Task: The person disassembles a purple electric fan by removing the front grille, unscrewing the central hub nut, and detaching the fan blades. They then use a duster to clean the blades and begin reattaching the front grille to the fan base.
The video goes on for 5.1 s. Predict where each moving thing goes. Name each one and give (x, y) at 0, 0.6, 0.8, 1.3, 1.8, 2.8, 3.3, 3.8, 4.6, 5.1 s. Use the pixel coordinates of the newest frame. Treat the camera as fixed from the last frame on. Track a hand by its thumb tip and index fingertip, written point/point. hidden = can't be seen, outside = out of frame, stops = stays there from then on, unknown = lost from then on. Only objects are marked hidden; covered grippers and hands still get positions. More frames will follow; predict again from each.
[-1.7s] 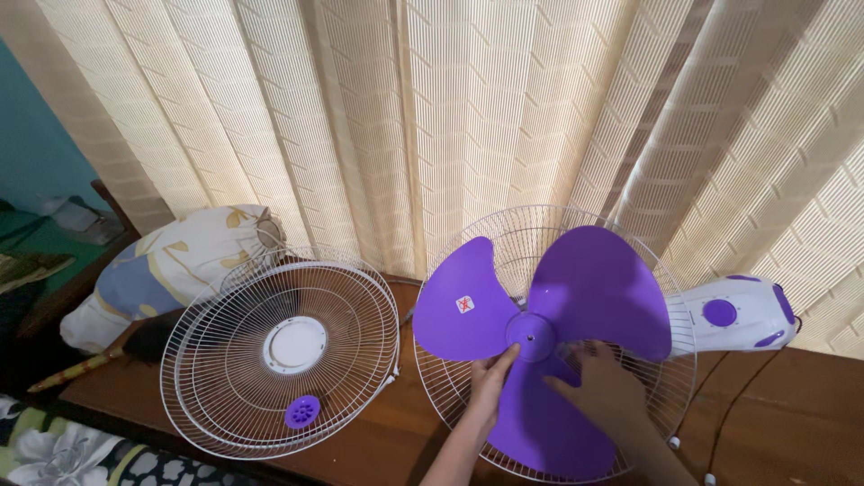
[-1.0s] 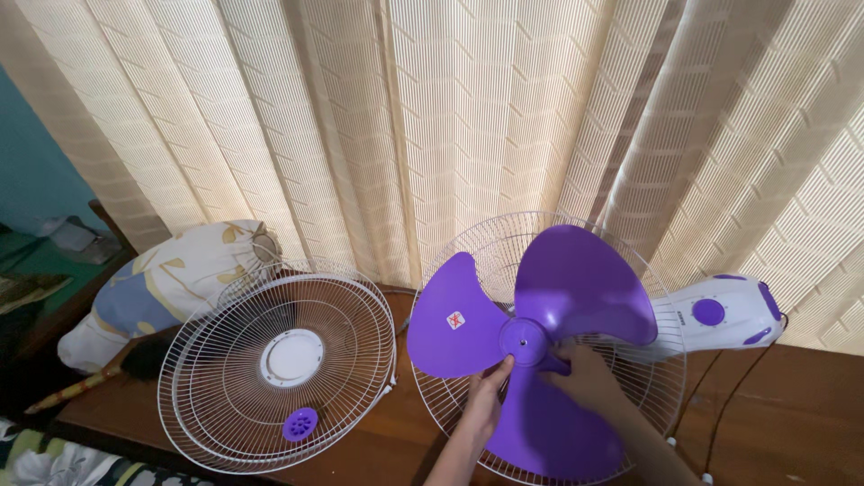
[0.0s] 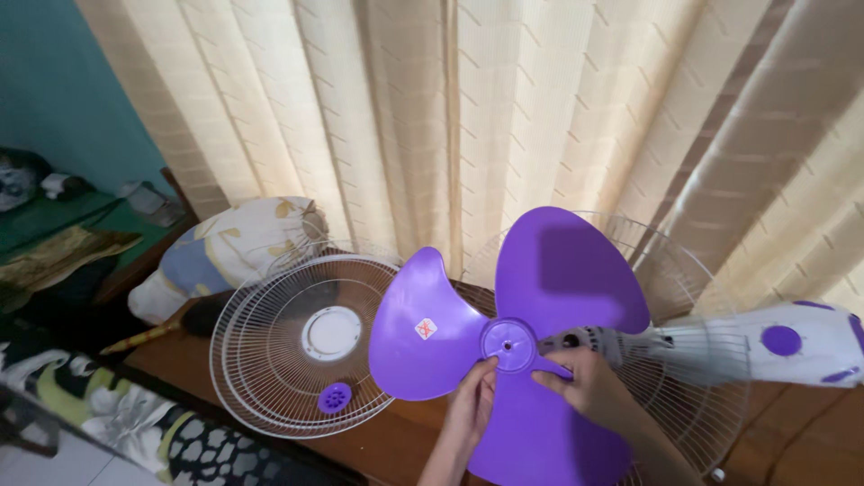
purple three-blade fan propeller: (508, 346) (391, 355) (356, 340) (310, 264) (321, 302) (329, 317) (314, 310) (293, 311) (326, 323) (330, 319)
black feather duster: (205, 317) (205, 317) (205, 317) (205, 317) (205, 317) (215, 330) (98, 293) (260, 242) (368, 324) (390, 304)
left hand: (491, 363)/(496, 355) (284, 403)/(289, 392) (221, 413)/(231, 393) (173, 355)/(192, 343) (281, 366)/(276, 346) (184, 346)/(185, 329) (59, 297)/(41, 298) (194, 358)/(204, 363) (331, 351)/(314, 344) (334, 354)/(313, 340)
right hand: (537, 380)/(536, 380) (420, 379)/(419, 373) (385, 360)/(382, 353) (333, 284)/(329, 272) (337, 306)/(336, 287) (361, 345)/(364, 319) (354, 355)/(354, 335) (273, 368)/(277, 348) (422, 383)/(416, 348) (417, 365)/(415, 335)

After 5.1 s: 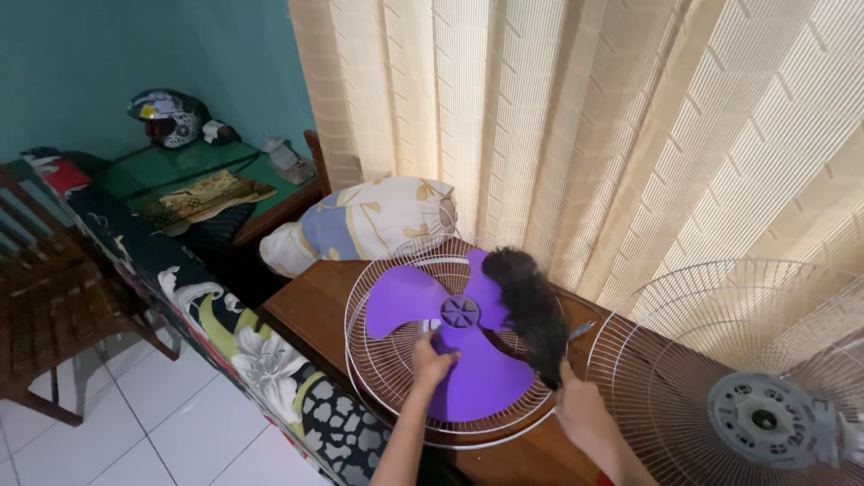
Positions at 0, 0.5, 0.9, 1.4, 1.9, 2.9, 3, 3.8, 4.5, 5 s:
purple three-blade fan propeller: (460, 315) (455, 317) (461, 318) (454, 314) (461, 319) (475, 284) (487, 304) (460, 332) (456, 326) (464, 321)
black feather duster: (535, 317) (425, 335) (428, 360) (515, 386) (576, 415) (716, 365) (693, 351) (576, 413) (490, 324) (438, 386)
left hand: (460, 351)/(438, 331) (366, 341)/(371, 340) (378, 341)/(380, 334) (375, 347)/(382, 342) (384, 335)/(392, 334) (490, 294)/(499, 285) (495, 324)/(513, 318) (452, 376)/(429, 347) (418, 389)/(373, 345) (415, 387)/(357, 336)
right hand: (559, 390)/(559, 356) (488, 402)/(480, 360) (499, 415)/(484, 371) (583, 466)/(571, 414) outside/(633, 440) outside/(712, 450) (720, 484)/(721, 446) outside/(620, 446) (536, 368)/(528, 337) (516, 438)/(497, 399)

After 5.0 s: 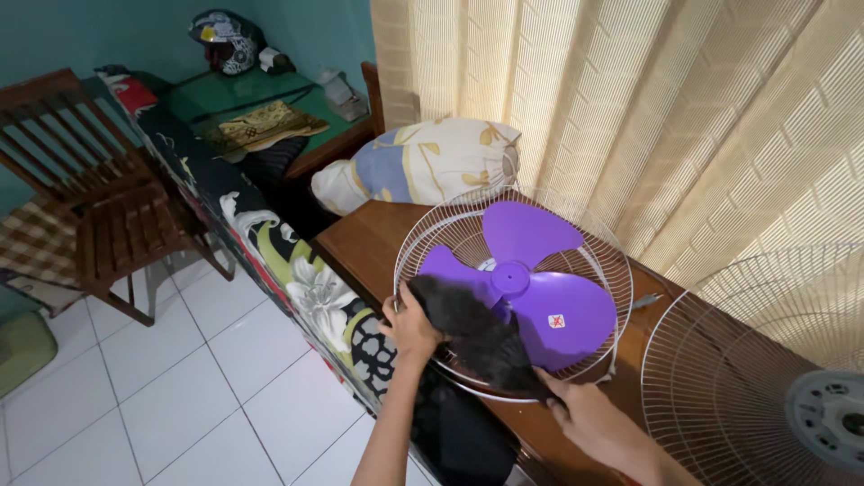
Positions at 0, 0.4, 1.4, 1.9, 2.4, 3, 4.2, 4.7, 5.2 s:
black feather duster: (483, 340) (480, 346) (367, 259) (379, 258) (385, 236) (388, 216) stops
white fan body with rear wire grille: (830, 416) (830, 416) (830, 416) (830, 416) (830, 416) (830, 416) outside outside outside
white plastic lock nut: (852, 424) (852, 424) (852, 424) (852, 424) (852, 424) (852, 424) (816, 409) (824, 404) (825, 410)
left hand: (454, 338)/(400, 282) (436, 335)/(399, 280) (371, 271)/(364, 259) (389, 287)/(382, 273) (404, 271)/(380, 261) (703, 403)/(699, 338) (662, 317)/(644, 304) (645, 314)/(651, 311) (655, 322)/(653, 320)
right hand: (556, 401)/(539, 361) (535, 399)/(529, 385) (408, 326)/(411, 292) (416, 328)/(414, 309) (442, 345)/(448, 330) (839, 460)/outside (808, 434)/(826, 389) (807, 429)/(834, 388) (805, 436)/(839, 390)

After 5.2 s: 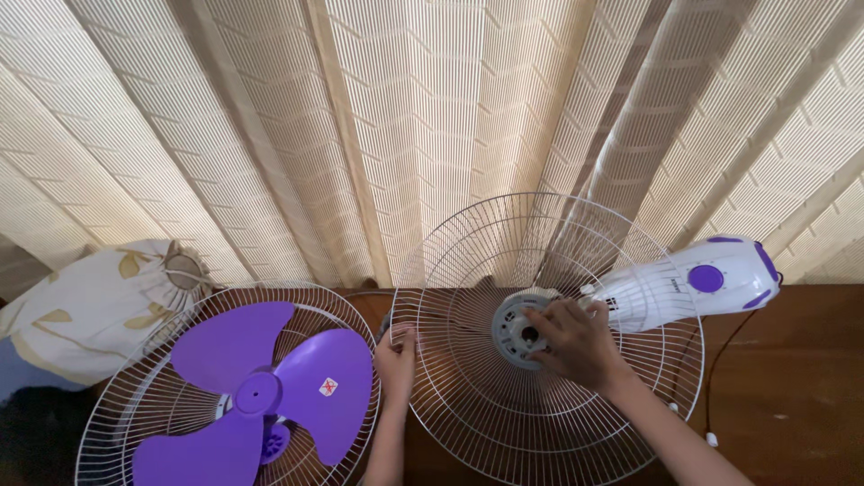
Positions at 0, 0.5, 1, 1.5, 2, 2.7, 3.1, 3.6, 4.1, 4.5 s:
left hand: (411, 331)/(411, 328) (416, 333)/(416, 329) (417, 333)/(417, 331) (419, 335)/(417, 333) (439, 352)/(384, 330) (417, 331)/(405, 316) (419, 326)/(406, 312) (477, 356)/(450, 312) (508, 350)/(507, 322) (514, 355)/(507, 327)
right hand: (532, 361)/(526, 315) (525, 363)/(530, 315) (515, 351)/(538, 312) (515, 352)/(536, 319) (514, 354)/(544, 318) (522, 353)/(537, 315) (536, 366)/(525, 321) (511, 365)/(536, 310) (524, 359)/(534, 319) (530, 359)/(534, 319)

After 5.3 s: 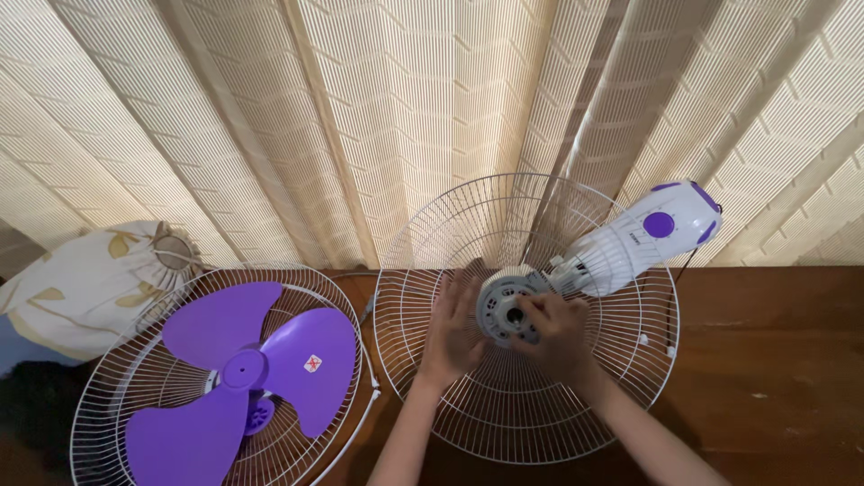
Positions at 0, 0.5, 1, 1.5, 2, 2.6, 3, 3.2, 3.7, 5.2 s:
white fan body with rear wire grille: (560, 281) (560, 274) (556, 273) (557, 281) (559, 277) (567, 272) (568, 271) (573, 269) (573, 279) (568, 276)
left hand: (491, 342)/(476, 277) (491, 336)/(479, 286) (503, 332)/(496, 292) (500, 338)/(488, 303) (490, 338)/(489, 311) (494, 326)/(493, 300) (488, 334)/(491, 306) (490, 341)/(492, 311) (500, 334)/(497, 302) (488, 336)/(493, 302)
right hand: (510, 341)/(520, 301) (512, 334)/(507, 286) (504, 329)/(517, 291) (496, 338)/(519, 297) (503, 338)/(512, 297) (506, 332)/(523, 291) (511, 334)/(510, 292) (518, 334)/(501, 290) (511, 342)/(523, 298) (509, 335)/(524, 295)

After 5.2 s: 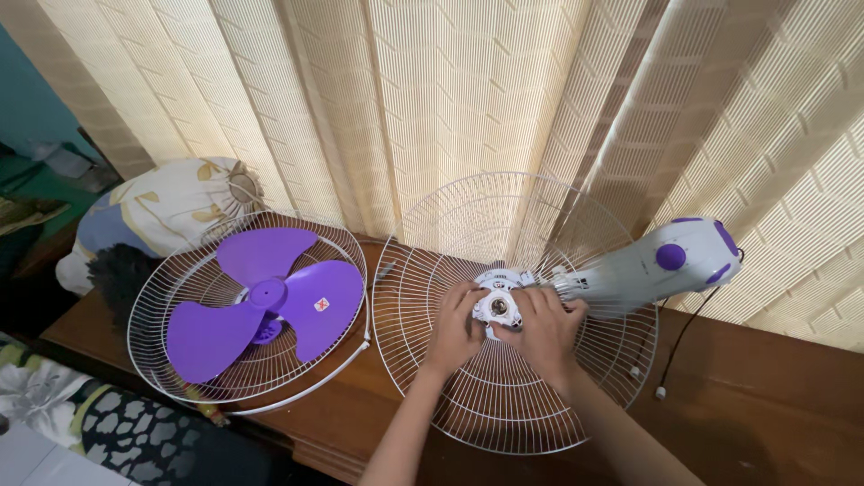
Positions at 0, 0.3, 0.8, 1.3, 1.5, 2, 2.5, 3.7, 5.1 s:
left hand: (473, 324)/(484, 293) (472, 325)/(486, 294) (476, 326)/(484, 300) (473, 326)/(479, 306) (474, 327)/(478, 310) (477, 328)/(488, 294) (480, 331)/(481, 308) (476, 328)/(481, 302) (477, 321)/(488, 289)
right hand: (492, 328)/(514, 294) (488, 329)/(518, 299) (486, 325)/(513, 300) (494, 331)/(501, 292) (503, 336)/(494, 292) (491, 332)/(508, 293) (508, 332)/(494, 293) (501, 339)/(500, 285) (486, 330)/(508, 296)

